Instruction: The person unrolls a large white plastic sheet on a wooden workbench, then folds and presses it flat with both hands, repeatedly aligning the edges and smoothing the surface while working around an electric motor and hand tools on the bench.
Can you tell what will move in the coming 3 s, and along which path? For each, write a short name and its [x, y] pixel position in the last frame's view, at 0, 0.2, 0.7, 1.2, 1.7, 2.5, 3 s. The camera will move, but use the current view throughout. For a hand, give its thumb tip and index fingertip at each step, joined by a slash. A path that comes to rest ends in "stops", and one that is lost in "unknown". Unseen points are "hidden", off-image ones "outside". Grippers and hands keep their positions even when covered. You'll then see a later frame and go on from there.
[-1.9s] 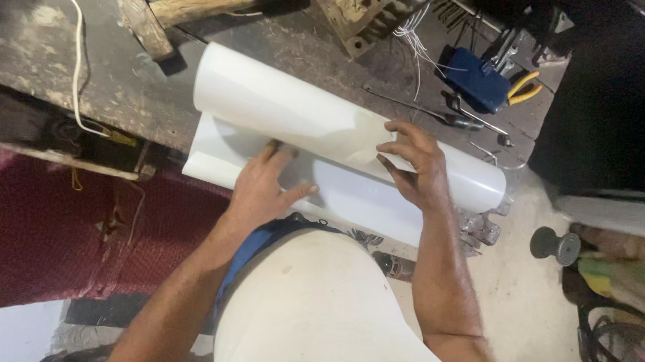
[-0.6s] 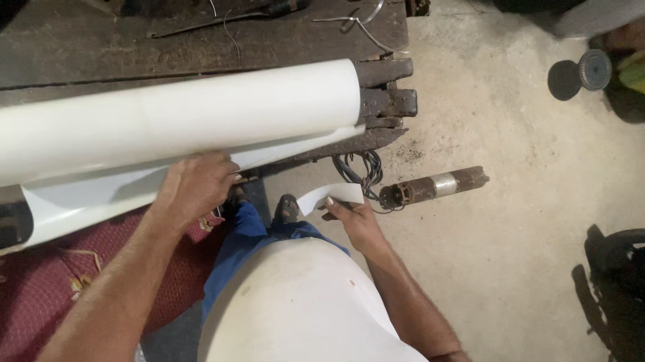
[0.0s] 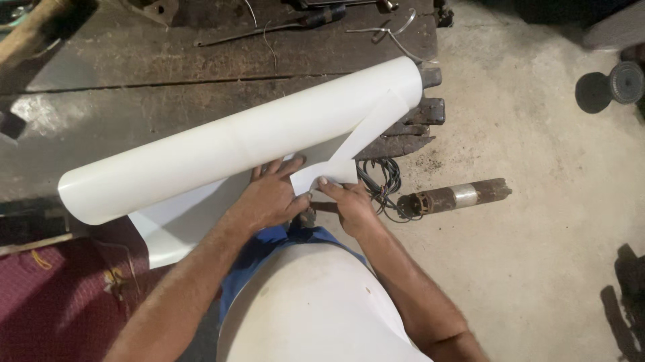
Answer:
large white plastic sheet: [242, 156] [243, 151] [252, 140] [257, 138] [330, 159] [321, 162] [280, 165]
small white plastic strip: [324, 174] [316, 182] [310, 194] [349, 206] [448, 219] [501, 185] [500, 180]
left hand: [305, 200]/[300, 186] [293, 213]/[299, 178] [263, 139]/[287, 125] [228, 78]/[250, 31] [258, 114]/[252, 59] [153, 153]/[153, 147] [113, 162]/[120, 170]
right hand: [322, 181]/[322, 172] [315, 188]/[316, 178] [311, 194]/[312, 191] [349, 203]/[350, 199] [442, 219]/[446, 213] [488, 185]/[489, 181] [488, 177]/[486, 174]

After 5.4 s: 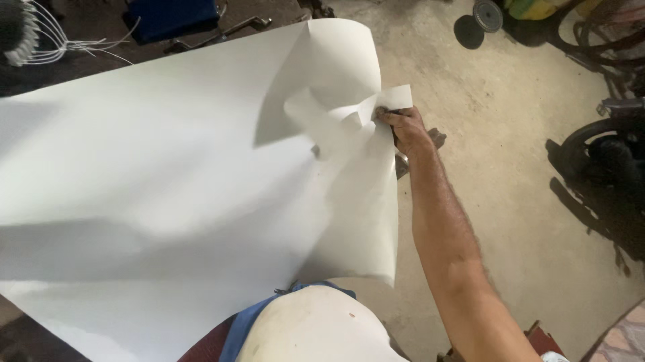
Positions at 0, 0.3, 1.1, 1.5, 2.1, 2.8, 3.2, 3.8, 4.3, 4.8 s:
large white plastic sheet: [186, 191] [122, 153] [69, 178] [143, 175] [181, 215] [179, 242] [208, 242] [228, 194] [223, 193] [205, 190]
small white plastic strip: [388, 100] [364, 89] [330, 86] [327, 102] [318, 128] [318, 112] [323, 94] [346, 15] [338, 173] [353, 186]
right hand: [374, 106]/[375, 100] [353, 95]/[353, 88] [322, 94]/[326, 84] [327, 100]/[320, 89] [350, 124]/[346, 124] [332, 98]/[314, 94] [340, 75]/[335, 76] [340, 5]/[344, 2] [344, 175]/[334, 170] [363, 184]/[352, 179]

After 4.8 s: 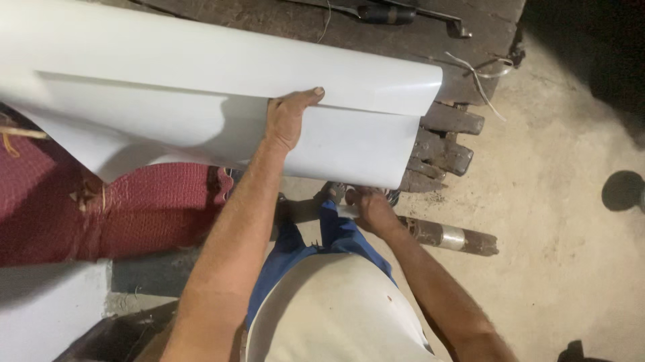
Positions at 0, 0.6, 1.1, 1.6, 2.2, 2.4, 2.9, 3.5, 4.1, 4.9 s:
large white plastic sheet: [217, 101] [218, 118] [223, 80] [204, 75] [190, 97] [220, 106] [244, 105] [244, 114] [257, 122] [216, 112]
small white plastic strip: [348, 210] [380, 145] [359, 59] [349, 87] [337, 103] [384, 109] [399, 108] [392, 112] [389, 117] [395, 120]
left hand: [318, 93]/[320, 95] [310, 114]/[315, 109] [326, 75]/[331, 75] [304, 134]/[304, 131] [301, 123]/[319, 76] [308, 119]/[322, 76] [312, 125]/[324, 89] [332, 130]/[344, 103] [356, 135]/[376, 115] [373, 143]/[393, 116]
right hand: [357, 217]/[353, 204] [366, 133]/[385, 124] [354, 74]/[368, 40] [352, 95]/[359, 61] [352, 103]/[352, 96] [393, 114]/[393, 105] [413, 114]/[410, 104] [408, 122]/[400, 110] [403, 134]/[402, 116] [399, 141]/[412, 115]

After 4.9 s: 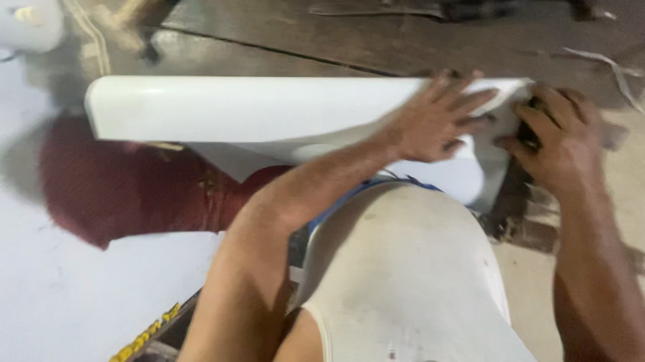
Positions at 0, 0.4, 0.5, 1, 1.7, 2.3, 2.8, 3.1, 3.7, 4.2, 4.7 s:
large white plastic sheet: [302, 123] [291, 120] [303, 125] [344, 131] [288, 116] [261, 112] [338, 127] [338, 128] [331, 124] [333, 123] [331, 118]
left hand: [464, 152]/[494, 120] [465, 151]/[498, 119] [464, 149]/[493, 122] [457, 149]/[476, 125] [469, 148]/[495, 117] [454, 150]/[482, 121] [452, 157]/[474, 127] [450, 156]/[469, 126] [452, 156]/[474, 125] [454, 155]/[480, 123] [454, 150]/[476, 117]
right hand: [501, 146]/[521, 115] [497, 143]/[518, 103] [498, 146]/[518, 105] [493, 150]/[510, 105] [505, 142]/[524, 93] [493, 145]/[515, 93] [488, 154]/[518, 95] [489, 153]/[515, 95] [485, 155]/[517, 99] [487, 151]/[526, 95] [495, 144]/[530, 90]

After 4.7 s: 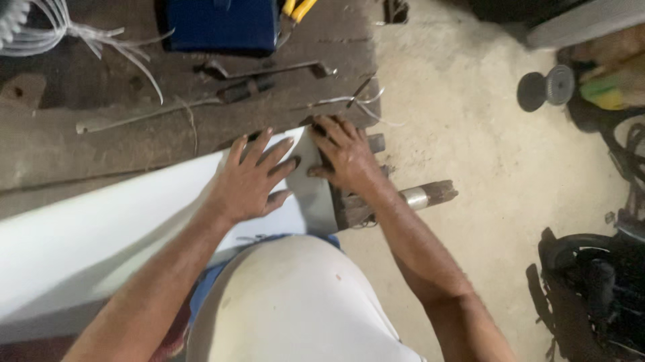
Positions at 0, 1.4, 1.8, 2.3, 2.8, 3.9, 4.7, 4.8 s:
large white plastic sheet: [161, 221] [171, 229] [169, 227] [103, 241] [111, 239] [112, 254] [44, 262] [48, 259]
small white plastic strip: [306, 163] [305, 161] [304, 159] [308, 150] [304, 150] [169, 172] [66, 200] [78, 198]
left hand: [288, 195]/[290, 162] [292, 198]/[293, 165] [295, 195]/[296, 161] [299, 187]/[301, 152] [46, 224]/outside [83, 215]/[18, 195] outside outside
right hand: [314, 176]/[313, 131] [312, 180]/[312, 132] [315, 177]/[314, 133] [320, 167]/[313, 130] [311, 161]/[302, 121] [188, 181]/[166, 154] [86, 211]/[48, 177] [96, 209]/[61, 174]

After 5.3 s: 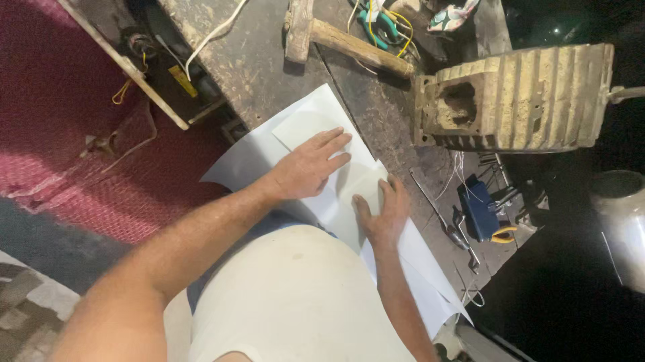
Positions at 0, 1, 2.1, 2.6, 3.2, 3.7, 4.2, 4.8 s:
large white plastic sheet: [338, 196] [318, 189] [346, 199] [351, 217] [357, 214] [327, 207] [339, 225] [345, 226]
small white plastic strip: [363, 189] [315, 139] [296, 100] [292, 50] [285, 44] [245, 42] [201, 40] [201, 40]
left hand: [325, 176]/[348, 156] [295, 159]/[309, 144] [303, 162]/[307, 133] [299, 120]/[298, 89] [293, 122]/[291, 88] [269, 144]/[274, 118] [313, 193]/[314, 162] [324, 186]/[327, 162]
right hand: [357, 199]/[381, 183] [324, 148]/[332, 123] [357, 201]/[383, 174] [370, 210]/[399, 178] [418, 200]/[432, 193] [382, 179]/[389, 167] [386, 229]/[404, 213] [396, 257]/[403, 256]

